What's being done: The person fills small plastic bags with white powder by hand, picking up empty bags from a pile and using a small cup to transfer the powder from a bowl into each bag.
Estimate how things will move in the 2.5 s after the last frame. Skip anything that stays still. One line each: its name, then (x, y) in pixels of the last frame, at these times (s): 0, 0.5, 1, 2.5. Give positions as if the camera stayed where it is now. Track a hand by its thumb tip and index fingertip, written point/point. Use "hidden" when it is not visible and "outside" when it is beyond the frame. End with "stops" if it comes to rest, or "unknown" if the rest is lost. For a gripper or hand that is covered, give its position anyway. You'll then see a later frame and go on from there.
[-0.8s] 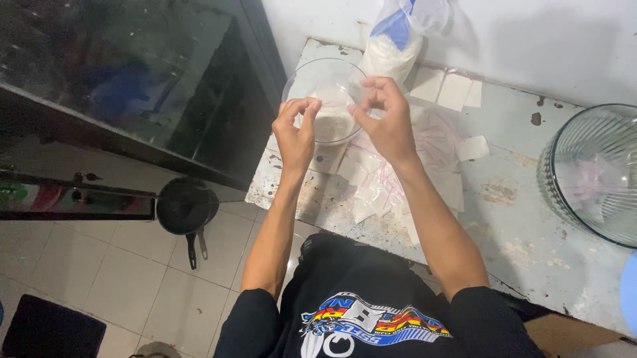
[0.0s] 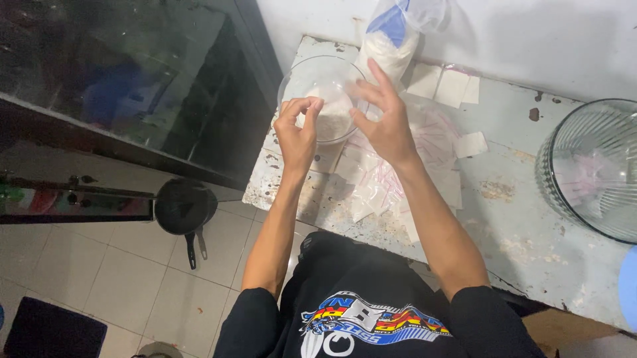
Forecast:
small clear plastic zip bag: (334, 92) (356, 97) (440, 117) outside
left hand: (318, 102)/(322, 104) (340, 102)/(342, 103) (421, 123)/(420, 123) (410, 161)/(415, 153)
right hand: (351, 110)/(370, 60) (369, 109)/(372, 88) (437, 130)/(436, 130) (556, 173)/(547, 165)

